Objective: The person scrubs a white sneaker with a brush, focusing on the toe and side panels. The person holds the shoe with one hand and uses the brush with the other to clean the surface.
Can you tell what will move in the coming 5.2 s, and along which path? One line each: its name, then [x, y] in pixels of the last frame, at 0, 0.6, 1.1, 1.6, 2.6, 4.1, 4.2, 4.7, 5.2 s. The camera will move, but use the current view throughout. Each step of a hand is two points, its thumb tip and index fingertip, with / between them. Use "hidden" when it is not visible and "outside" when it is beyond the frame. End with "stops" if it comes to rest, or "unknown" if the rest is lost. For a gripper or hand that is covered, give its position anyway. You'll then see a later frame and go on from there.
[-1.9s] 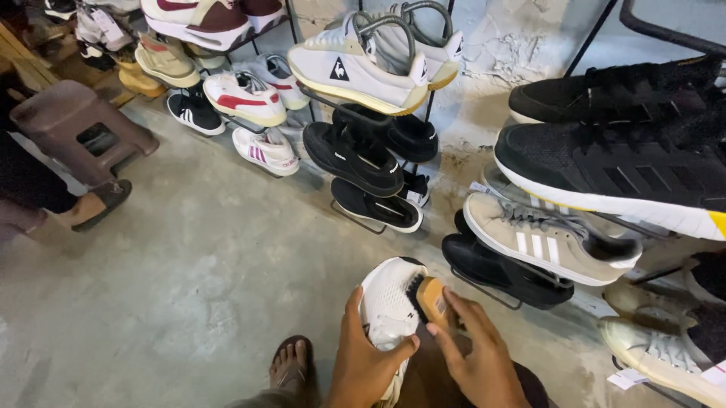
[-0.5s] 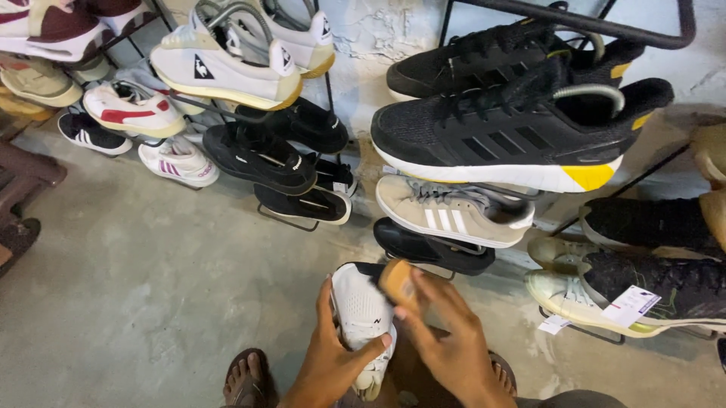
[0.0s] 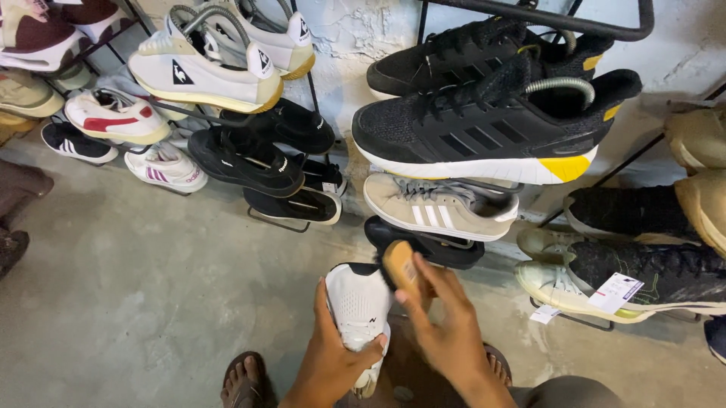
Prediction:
white sneaker: [360, 321] [353, 317] [362, 323] [360, 323] [363, 316] [349, 339] [348, 342] [348, 360] [340, 385]
wooden shoe brush: [400, 270] [381, 295] [386, 303] [407, 286] [412, 290] [379, 326] [379, 315] [392, 304] [381, 337]
left hand: [383, 339]/[321, 282] [381, 335]/[317, 281] [390, 346]/[333, 279] [384, 343]/[321, 287] [380, 355]/[323, 279] [339, 370]/[337, 295] [337, 374]/[328, 302] [348, 397]/[318, 318] outside/[305, 337]
right hand: [401, 299]/[416, 253] [399, 307]/[393, 272] [387, 322]/[387, 277] [407, 297]/[412, 262] [408, 311]/[425, 274] [373, 348]/[380, 304] [373, 336]/[381, 289] [390, 322]/[402, 272] [382, 364]/[399, 307]

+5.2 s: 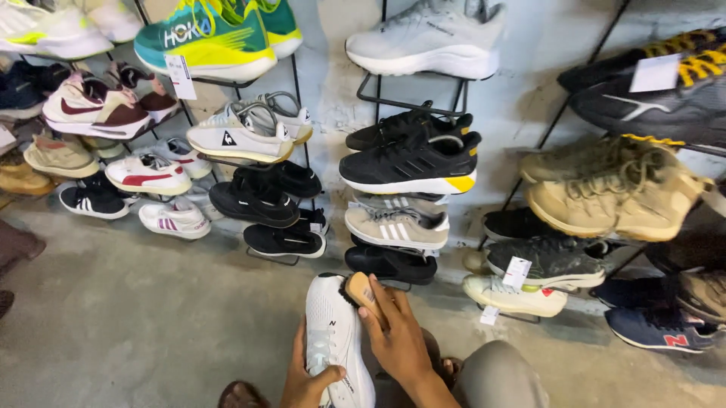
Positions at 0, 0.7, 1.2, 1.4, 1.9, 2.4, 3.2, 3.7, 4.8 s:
white sneaker: [335, 345] [324, 329] [337, 282] [341, 277] [338, 285] [336, 286] [352, 302] [350, 305] [360, 314]
wooden shoe brush: [363, 295] [355, 291] [365, 277] [371, 268] [374, 267] [380, 266] [387, 276] [378, 284] [388, 284]
left hand: [341, 364]/[306, 318] [339, 339]/[290, 299] [349, 288]/[311, 257] [343, 278]/[330, 246] [342, 292]/[326, 261] [339, 297]/[325, 267] [363, 310]/[338, 282] [361, 313]/[336, 285] [378, 326]/[348, 295]
right hand: [365, 311]/[374, 276] [352, 310]/[363, 271] [366, 278]/[370, 255] [369, 270]/[372, 257] [370, 272]/[376, 259] [379, 263]/[385, 250] [387, 280]/[394, 261] [380, 293]/[381, 273] [395, 295]/[393, 274]

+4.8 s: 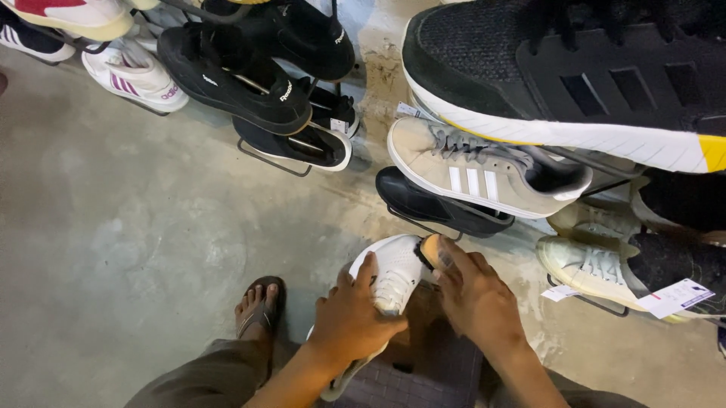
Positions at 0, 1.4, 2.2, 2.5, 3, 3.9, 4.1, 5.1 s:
white sneaker: [385, 292] [393, 301] [397, 301] [391, 286] [361, 292] [366, 307] [361, 314] [371, 309]
wooden shoe brush: [434, 255] [431, 280] [453, 268] [447, 265] [396, 287] [405, 270] [415, 272] [408, 260]
left hand: [408, 323]/[372, 255] [412, 330]/[384, 263] [412, 332]/[383, 256] [403, 303]/[368, 228] [305, 232]/[348, 219] [346, 240]/[340, 244] [352, 243]/[352, 241] [359, 230]/[361, 237]
right hand: [442, 276]/[445, 239] [438, 299]/[437, 263] [457, 282]/[455, 271] [447, 270]/[458, 235] [394, 313]/[402, 257] [404, 293]/[423, 236] [412, 293]/[426, 243] [406, 287]/[431, 229]

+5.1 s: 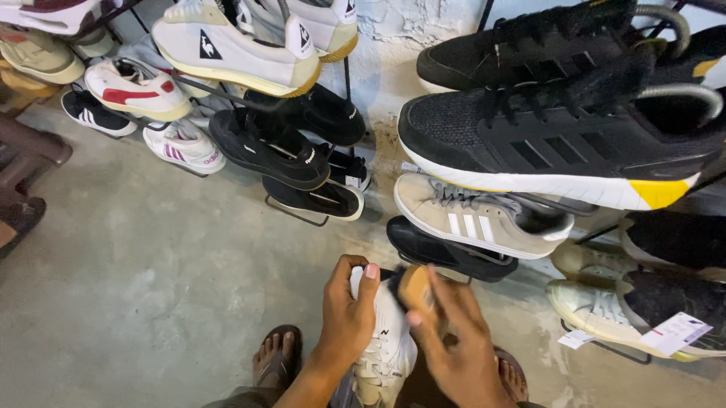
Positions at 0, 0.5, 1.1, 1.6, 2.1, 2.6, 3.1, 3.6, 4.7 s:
white sneaker: [383, 340] [381, 320] [388, 322] [379, 319] [384, 323] [378, 330] stops
wooden shoe brush: [416, 295] [411, 287] [419, 279] [414, 284] [428, 271] [403, 310] [430, 295] [420, 296] [413, 284]
left hand: [372, 266]/[374, 275] [365, 247]/[370, 270] [378, 253]/[380, 267] [366, 249]/[368, 265] [374, 253]/[377, 269] [370, 253]/[371, 271] [369, 253]/[369, 272] [359, 249]/[359, 266] [355, 252]/[348, 277]
right hand: [414, 319]/[436, 267] [408, 308]/[425, 260] [419, 288]/[423, 259] [409, 292]/[420, 265] [428, 275]/[427, 254] [392, 325]/[406, 288] [438, 300]/[437, 282] [424, 300]/[418, 288] [413, 290]/[412, 265]

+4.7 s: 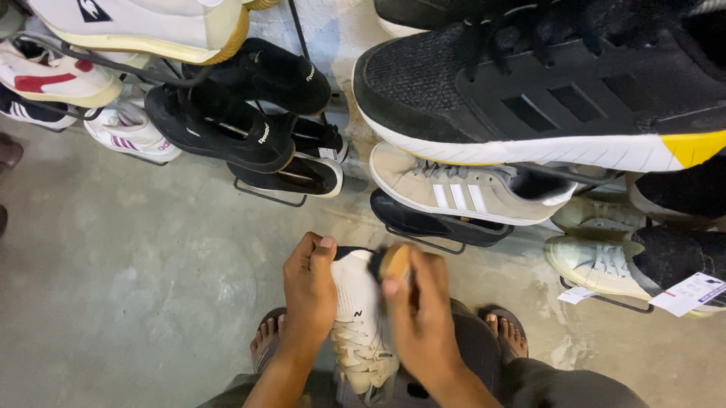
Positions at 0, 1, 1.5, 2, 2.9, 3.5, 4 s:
white sneaker: [360, 322] [365, 318] [354, 312] [357, 316] [359, 316] [357, 308] [353, 294]
wooden shoe brush: [394, 272] [398, 261] [398, 291] [395, 313] [401, 284] [394, 295] [403, 292]
left hand: [326, 241]/[323, 269] [338, 239]/[343, 261] [322, 232]/[329, 259] [367, 256]/[330, 223] [356, 265]/[325, 224] [370, 270]/[316, 223] [381, 313]/[303, 256]
right hand: [393, 281]/[391, 249] [398, 264]/[406, 221] [394, 305]/[414, 260] [400, 335]/[409, 284] [395, 310]/[409, 253] [391, 322]/[404, 276] [399, 309]/[419, 273]

